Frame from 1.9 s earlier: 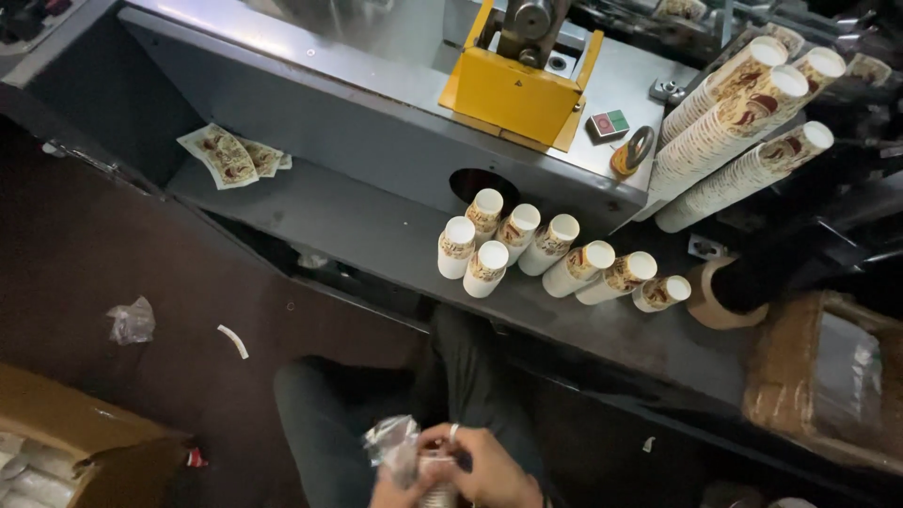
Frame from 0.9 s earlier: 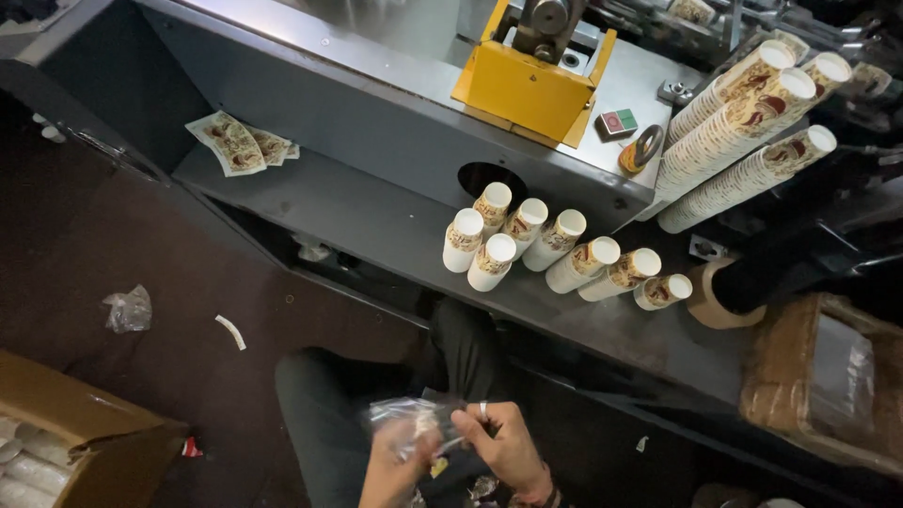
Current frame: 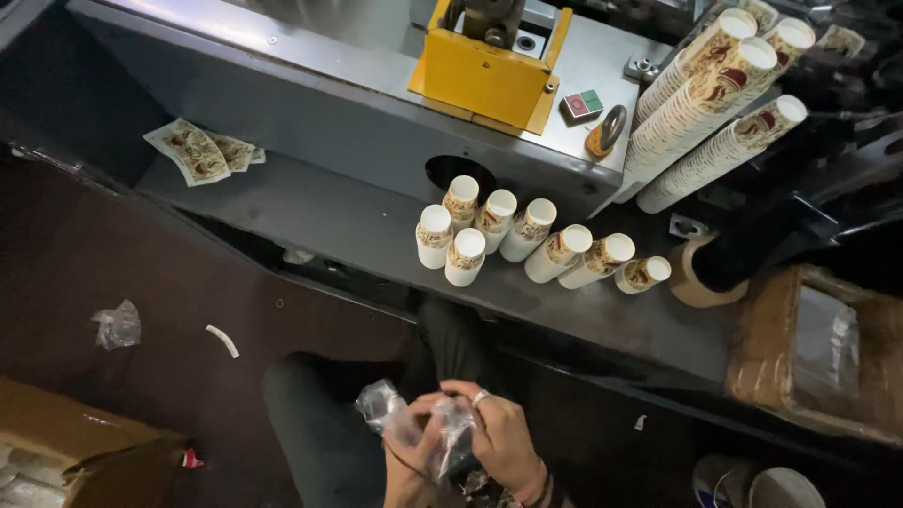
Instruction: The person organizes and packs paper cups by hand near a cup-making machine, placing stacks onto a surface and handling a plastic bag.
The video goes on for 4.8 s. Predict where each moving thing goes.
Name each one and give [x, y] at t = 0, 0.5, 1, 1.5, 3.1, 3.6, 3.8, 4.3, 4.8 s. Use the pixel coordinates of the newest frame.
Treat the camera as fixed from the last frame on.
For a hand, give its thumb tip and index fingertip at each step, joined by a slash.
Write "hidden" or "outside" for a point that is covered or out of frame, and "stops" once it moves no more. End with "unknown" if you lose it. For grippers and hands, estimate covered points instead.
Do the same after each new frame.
short stack of paper cups: [598, 261] [598, 261] [598, 261] [561, 376] hidden hidden hidden hidden hidden
clear plastic bag: [446, 430] [471, 454] [587, 341] [580, 410] hidden hidden hidden hidden hidden
clear plastic bag: hidden hidden hidden hidden [404, 430] [405, 425] [417, 439] [420, 438] [423, 478]
folded clear plastic bags: [381, 405] [450, 396] [522, 282] [496, 332] hidden hidden hidden [380, 405] [389, 407]
left hand: [442, 418]/[443, 410] [478, 439]/[482, 437] [577, 325]/[577, 329] [528, 347]/[531, 347] [392, 432]/[354, 392] [406, 416]/[422, 428] [421, 425]/[429, 436] [429, 427]/[434, 419] [429, 437]/[428, 443]
right hand: [465, 406]/[445, 384] [485, 432]/[488, 451] [617, 309]/[612, 302] [563, 337]/[570, 328] [413, 436]/[402, 416] [432, 418]/[434, 425] [441, 417]/[444, 427] [440, 411]/[420, 398] [453, 416]/[458, 445]

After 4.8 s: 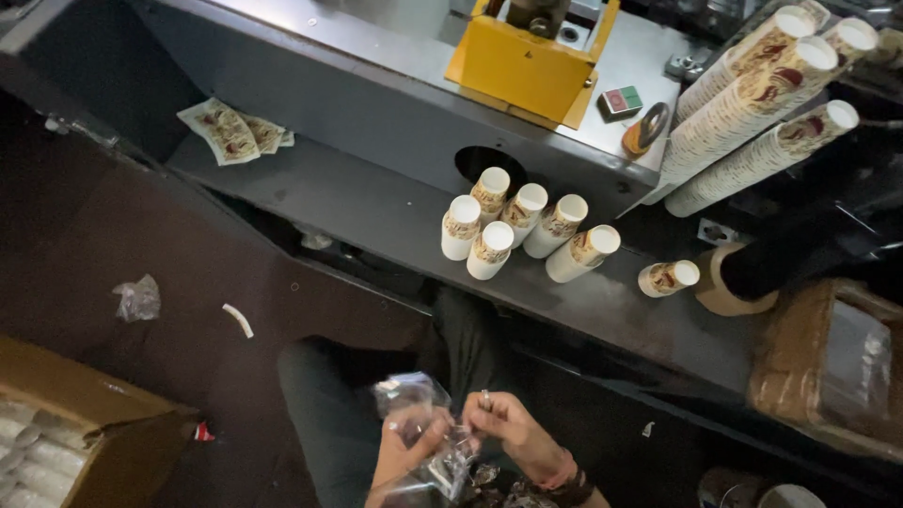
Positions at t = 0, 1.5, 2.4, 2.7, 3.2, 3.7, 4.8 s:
clear plastic bag: hidden hidden hidden [426, 411] [430, 419] [375, 426] [386, 448]
left hand: [446, 426]/[444, 432] [450, 436]/[451, 426] [205, 474]/[220, 459] [425, 424]/[390, 381] [429, 431]/[432, 433] [436, 426]/[440, 406] [459, 413]/[462, 411]
right hand: [474, 407]/[478, 436] [450, 481]/[441, 476] [473, 394]/[479, 394] [423, 436]/[419, 403] [445, 427]/[443, 429] [447, 423]/[429, 417] [449, 413]/[427, 403]

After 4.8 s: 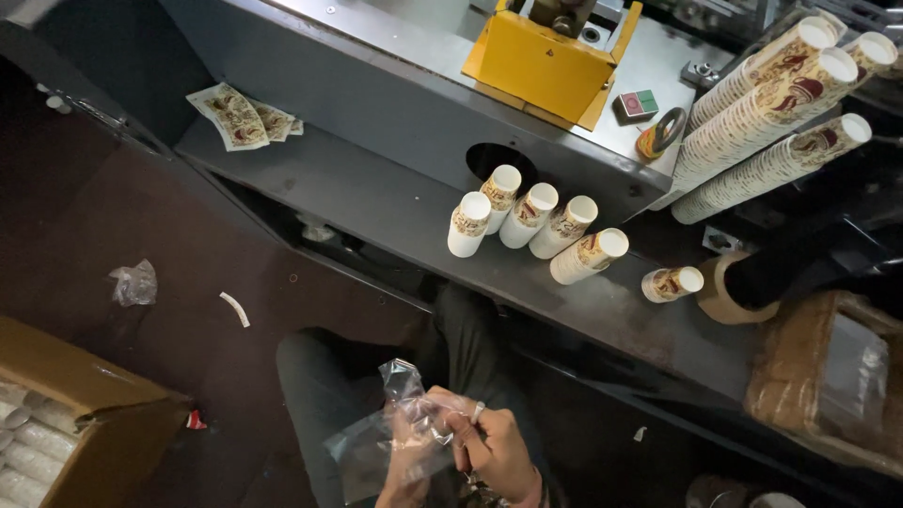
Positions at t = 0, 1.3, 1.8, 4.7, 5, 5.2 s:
long stack of paper cups: hidden hidden hidden outside outside [629, 289]
clear plastic bag: [384, 444] [471, 455] [618, 306] hidden hidden hidden
folded clear plastic bags: [402, 384] hidden [525, 270] [370, 351] [369, 361] [333, 368]
left hand: [458, 412]/[460, 410] [457, 457]/[466, 459] [606, 290]/[610, 291] [382, 347]/[393, 342] [386, 361]/[403, 355] [361, 378]/[382, 360]
right hand: [449, 411]/[427, 400] [489, 473]/[487, 461] [655, 259]/[652, 249] unknown

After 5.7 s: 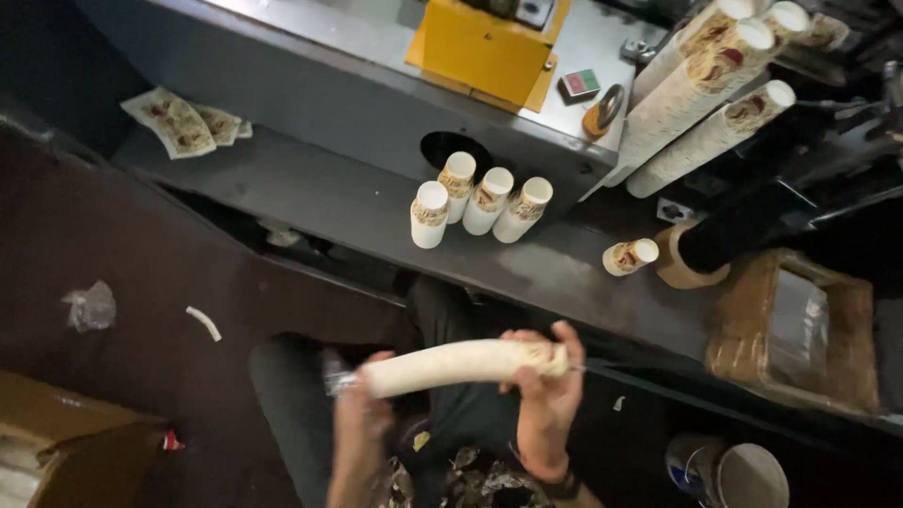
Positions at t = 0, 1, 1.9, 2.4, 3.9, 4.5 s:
long stack of paper cups: [463, 364] [612, 211] [693, 184] [667, 257] [629, 236] [739, 225]
folded clear plastic bags: [339, 375] [473, 373] stops
left hand: [359, 372]/[386, 360] [502, 387]/[510, 394] stops
right hand: [511, 369]/[537, 323] [557, 240]/[584, 222] [595, 223]/[623, 201] [608, 273]/[639, 261] [598, 246]/[633, 224] [677, 239]/[761, 210]

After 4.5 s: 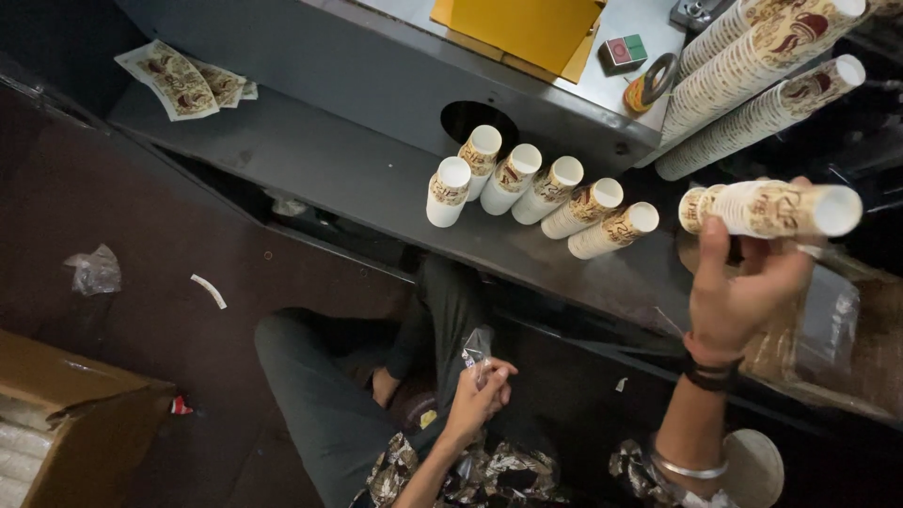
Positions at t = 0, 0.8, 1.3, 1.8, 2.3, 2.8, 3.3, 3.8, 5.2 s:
long stack of paper cups: [769, 210] [614, 238] [737, 257] [633, 274] [703, 275] [626, 246] [626, 246] [626, 246] [607, 261]
folded clear plastic bags: [477, 350] [477, 351] [477, 348] [479, 347] [488, 345] [477, 364] [458, 377] [442, 399] [654, 242]
left hand: [503, 368]/[514, 374] [504, 368]/[513, 373] [508, 366]/[516, 370] [507, 362]/[514, 364] [491, 356]/[505, 358] [479, 376]/[479, 386] [434, 377]/[444, 394] [433, 389]/[432, 361] [577, 273]/[584, 272]
right hand: [713, 226]/[811, 197] [597, 251]/[621, 243] [698, 266]/[743, 233] [593, 286]/[639, 275] [657, 275]/[697, 247] [565, 326]/[598, 298] [476, 351]/[474, 351] [465, 361]/[449, 348] [611, 260]/[619, 241]

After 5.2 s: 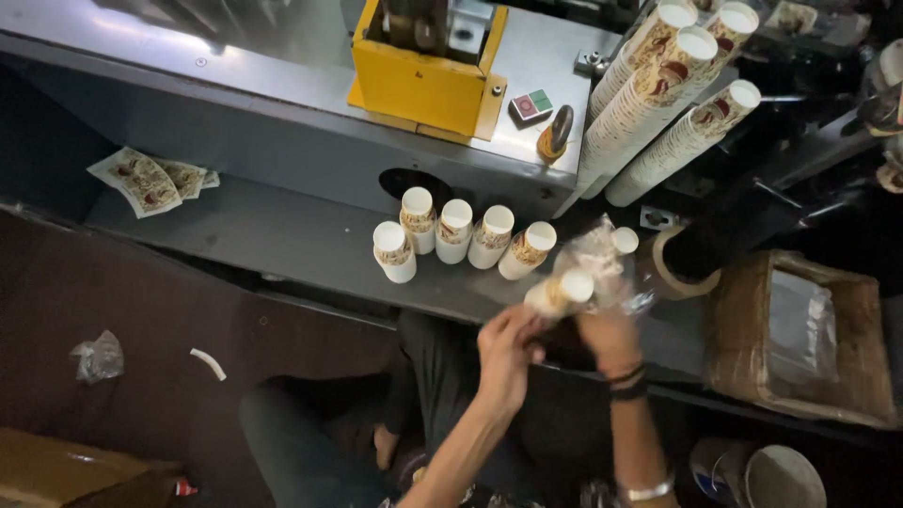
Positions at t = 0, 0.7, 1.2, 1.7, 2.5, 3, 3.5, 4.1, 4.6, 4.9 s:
very short stack of paper cups: [618, 244] [618, 244] [618, 244] [615, 238] [721, 132] hidden hidden hidden hidden hidden
long stack of paper cups: [559, 294] [404, 482] hidden hidden hidden hidden hidden hidden hidden hidden
tall stack of paper cups: [683, 144] [683, 144] [683, 144] [683, 144] [665, 186] [599, 263] [669, 268] [613, 294] [519, 305] [463, 290]
short stack of paper cups: hidden hidden hidden hidden hidden hidden [548, 283] [453, 285] [424, 266] [424, 266]
folded clear plastic bags: [602, 268] [412, 458] hidden hidden hidden hidden hidden hidden hidden hidden
left hand: [528, 310]/[537, 308] [408, 480]/[408, 466] unknown
right hand: [565, 291]/[569, 272] [413, 428]/[412, 455] [434, 417]/[430, 385] [592, 242]/[615, 222] [635, 203]/[689, 186] [538, 301]/[571, 251] [580, 286]/[626, 236] [563, 312]/[595, 296] [513, 323]/[536, 279] [450, 312]/[467, 266]

